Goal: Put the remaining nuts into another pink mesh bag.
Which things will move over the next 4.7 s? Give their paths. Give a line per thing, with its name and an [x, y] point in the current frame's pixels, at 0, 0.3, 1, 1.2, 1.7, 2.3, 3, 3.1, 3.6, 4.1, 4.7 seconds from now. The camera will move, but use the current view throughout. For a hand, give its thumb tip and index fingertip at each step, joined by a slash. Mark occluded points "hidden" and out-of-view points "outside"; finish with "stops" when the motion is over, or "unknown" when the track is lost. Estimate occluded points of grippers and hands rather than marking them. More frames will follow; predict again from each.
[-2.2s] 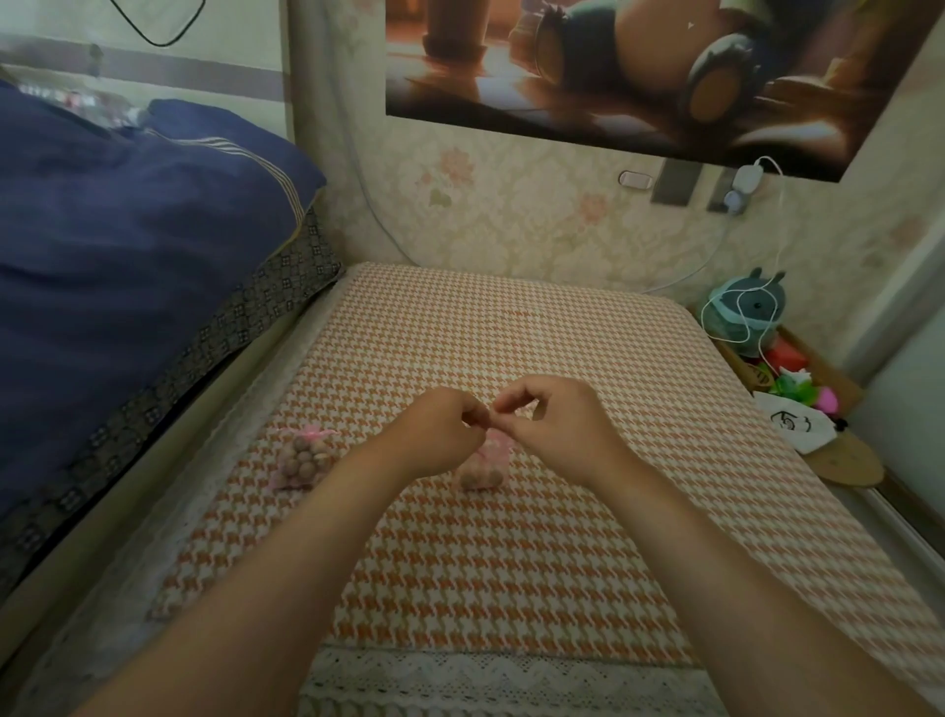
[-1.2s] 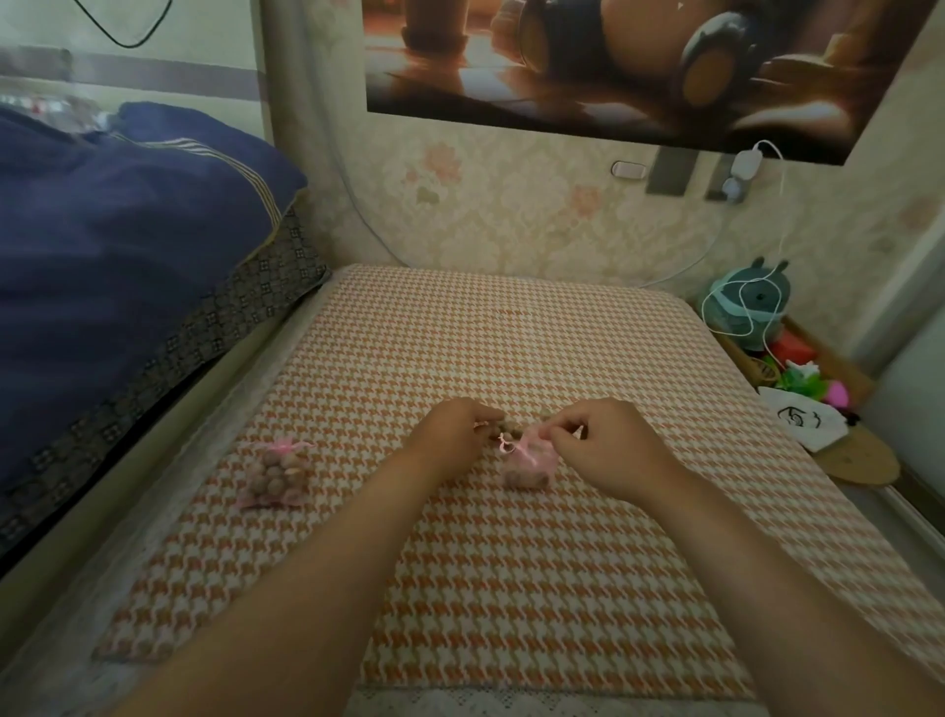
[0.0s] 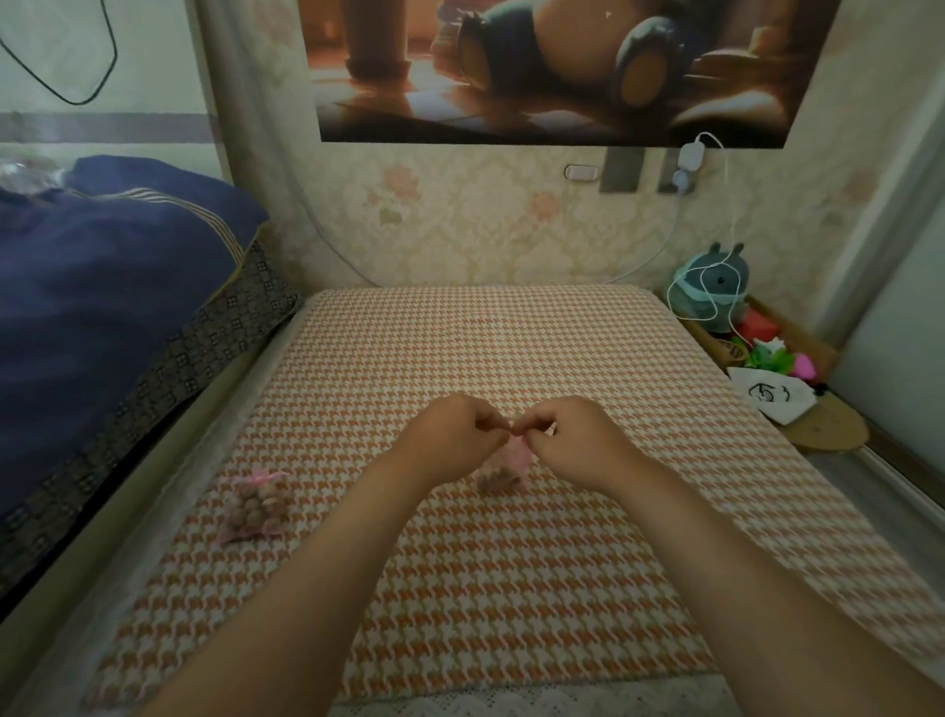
pink mesh drawstring bag: [505, 466] [501, 458] [478, 463] [478, 464] [476, 467] [476, 463] [472, 460] [472, 458] [476, 462] [477, 459] [473, 454]
left hand: [505, 429]/[512, 430] [492, 422]/[499, 433] [466, 429]/[476, 435] [461, 433]/[473, 437] [465, 431]/[475, 427] [433, 408]/[454, 403] [452, 439]/[467, 439] [454, 433]/[460, 432] [476, 419]/[473, 418] [468, 429]/[474, 422] [450, 425]/[462, 423]
right hand: [528, 430]/[508, 430] [551, 417]/[533, 410] [516, 434]/[506, 426] [516, 436]/[508, 441] [472, 424]/[472, 416] [484, 427]/[475, 436] [482, 423]/[471, 436] [480, 423]/[470, 437] [492, 427]/[476, 427] [532, 392]/[512, 388] [519, 431]/[505, 437]

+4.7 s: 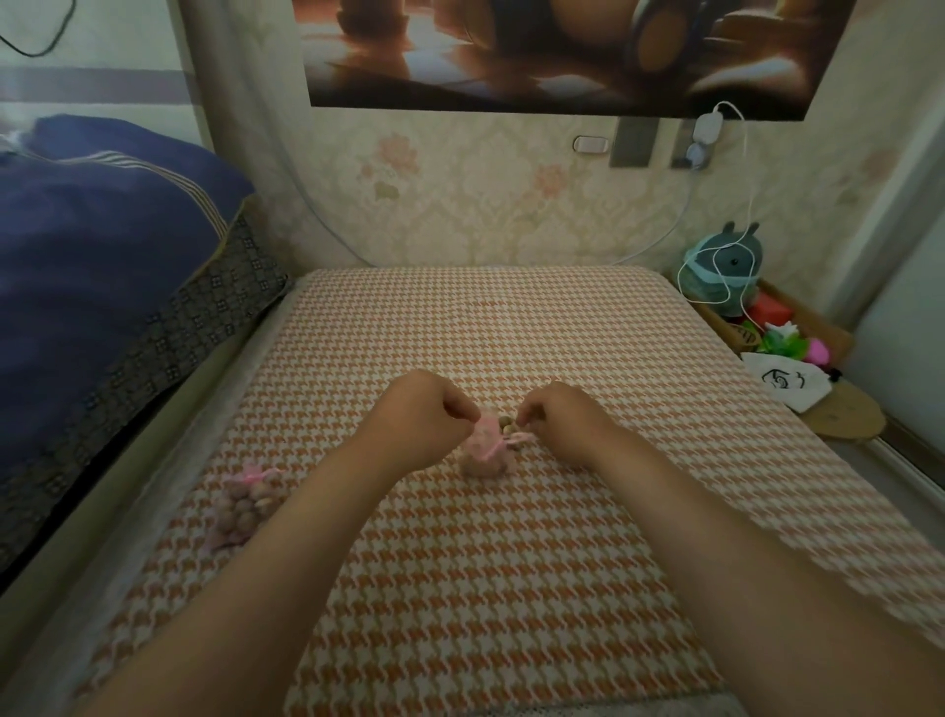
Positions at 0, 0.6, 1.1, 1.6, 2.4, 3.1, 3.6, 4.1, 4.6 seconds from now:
pink mesh drawstring bag: [487, 448] [470, 482] [464, 472] [457, 470] [454, 471] [454, 465] [450, 476] [452, 473] [523, 475]
small round brown nut: hidden hidden hidden hidden hidden [485, 448] [456, 423] hidden hidden
left hand: [462, 417]/[476, 414] [449, 444]/[461, 445] [442, 430]/[452, 421] [447, 435]/[459, 424] [425, 443]/[452, 426] [437, 432]/[447, 425] [450, 438]/[460, 423] [444, 450]/[459, 426] [476, 423]/[494, 417]
right hand: [533, 422]/[517, 428] [454, 426]/[450, 417] [505, 408]/[492, 403] [493, 440]/[486, 448] [458, 411]/[447, 410] [467, 462]/[478, 464] [451, 421]/[447, 415] [447, 432]/[448, 443] [533, 436]/[543, 457]

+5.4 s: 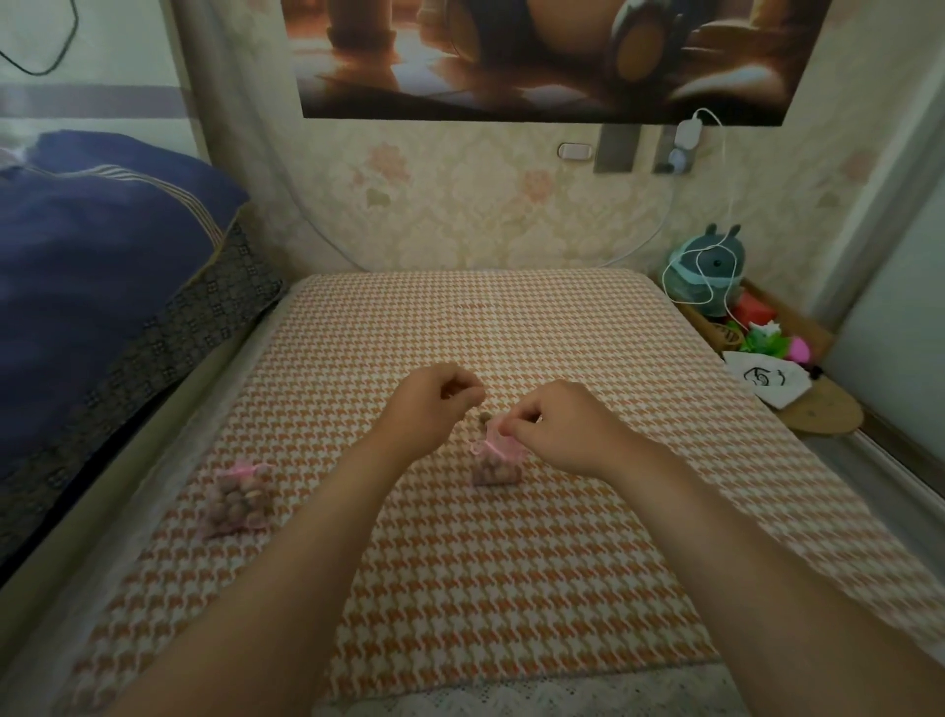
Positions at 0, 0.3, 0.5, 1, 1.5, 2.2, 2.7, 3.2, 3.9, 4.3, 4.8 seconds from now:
pink mesh drawstring bag: [498, 455] [500, 462] [502, 464] [477, 454] [455, 459] [447, 467] [446, 461] [450, 453] [445, 462] [446, 454] [448, 451]
left hand: [481, 391]/[481, 393] [517, 415]/[519, 400] [518, 426]/[518, 419] [473, 415]/[476, 428] [455, 430]/[461, 424] [434, 444]/[449, 435] [443, 421]/[444, 431] [438, 428]/[452, 412] [425, 435]/[449, 415] stops
right hand: [501, 419]/[510, 443] [510, 422]/[517, 447] [523, 432]/[520, 451] [522, 404]/[505, 398] [505, 440]/[497, 439] [432, 431]/[428, 420] [483, 419]/[478, 415] [482, 430]/[479, 424] [430, 426]/[425, 419] [489, 402]/[471, 399] [478, 430]/[471, 428]

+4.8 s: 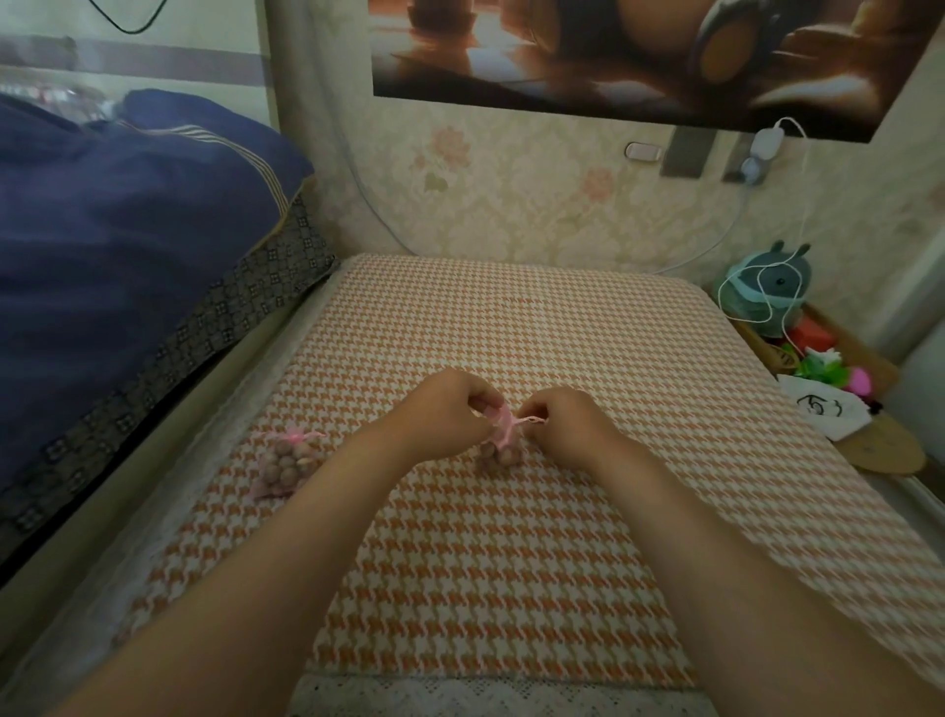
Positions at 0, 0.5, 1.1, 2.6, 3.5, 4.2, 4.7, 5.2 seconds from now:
pink mesh drawstring bag: [501, 442] [507, 462] [506, 461] [515, 453] [503, 436] [490, 428] [492, 430] [463, 502]
left hand: [485, 419]/[505, 400] [504, 428]/[513, 422] [503, 439]/[511, 400] [488, 425]/[473, 449] [454, 413]/[455, 421] [413, 393]/[427, 391] [426, 400]/[435, 428] [432, 431]/[451, 450]
right hand: [526, 425]/[518, 422] [503, 407]/[506, 399] [515, 445]/[500, 433] [546, 428]/[545, 442] [559, 424]/[557, 432] [559, 417]/[557, 431] [565, 411]/[559, 421] [530, 437]/[514, 451]

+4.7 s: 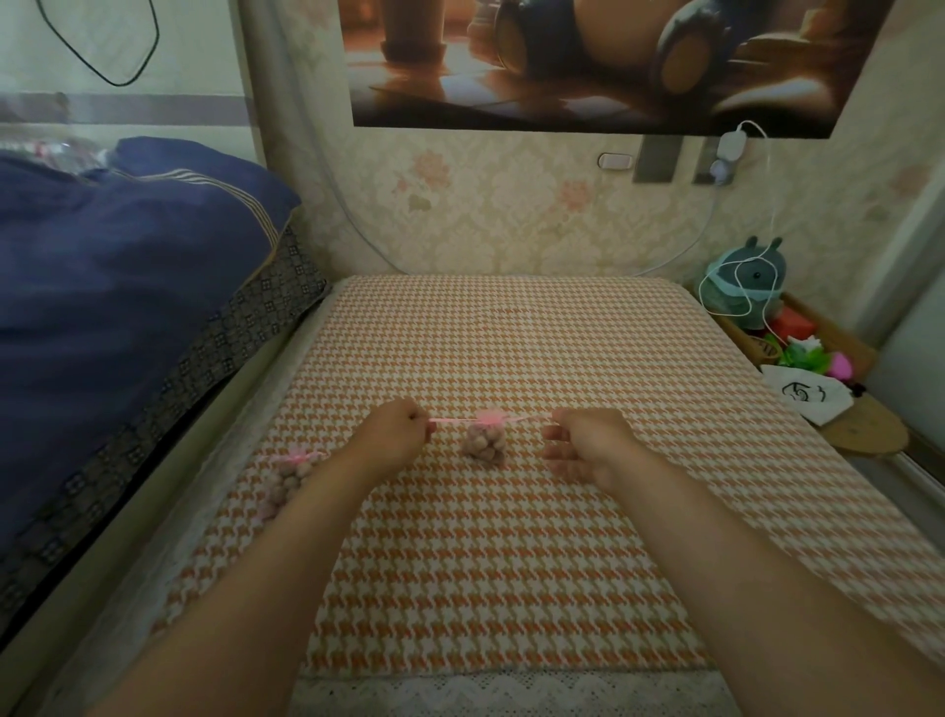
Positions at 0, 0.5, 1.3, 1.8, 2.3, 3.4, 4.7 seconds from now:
pink mesh drawstring bag: [484, 438] [459, 508] [475, 533] [474, 539] [468, 530] [480, 535] [478, 518]
left hand: [420, 414]/[430, 439] [426, 443]/[444, 459] [469, 467]/[479, 489] [444, 463]/[463, 488] [470, 495]/[457, 485] [477, 521]/[429, 541] [462, 488]/[462, 510]
right hand: [553, 414]/[548, 425] [519, 442]/[505, 456] [485, 449]/[468, 445] [451, 481]/[449, 467] [477, 469]/[473, 478] [507, 498]/[528, 526] [466, 496]/[466, 500]

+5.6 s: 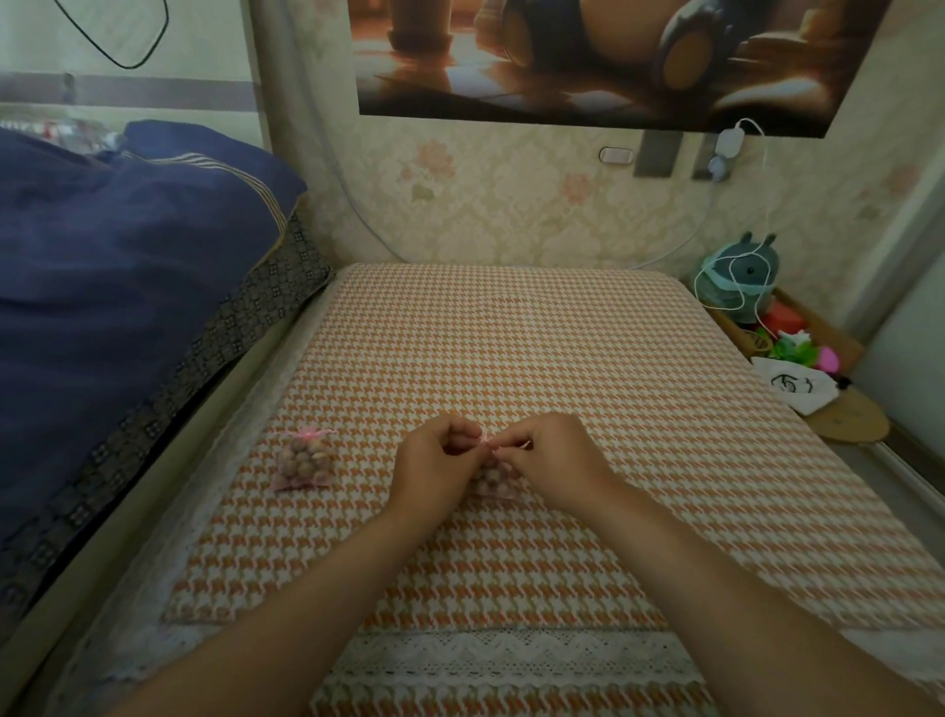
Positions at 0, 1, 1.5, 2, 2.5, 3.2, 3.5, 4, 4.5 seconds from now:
pink mesh drawstring bag: [496, 473] [509, 478] [509, 480] [511, 479] [516, 489] [507, 481] [507, 481] [499, 482] [488, 461]
left hand: [490, 448]/[481, 437] [503, 445]/[503, 414] [495, 449]/[500, 432] [513, 456]/[496, 441] [514, 460]/[516, 461] [483, 452]/[482, 464] [481, 450]/[481, 461] [471, 448]/[466, 463] [356, 455]/[347, 416]
right hand: [495, 448]/[482, 442] [503, 443]/[501, 435] [511, 452]/[505, 455] [513, 451]/[506, 462] [513, 461]/[506, 473] [532, 469]/[525, 468] [530, 461]/[523, 467] [523, 468]/[525, 483] [451, 495]/[481, 424]

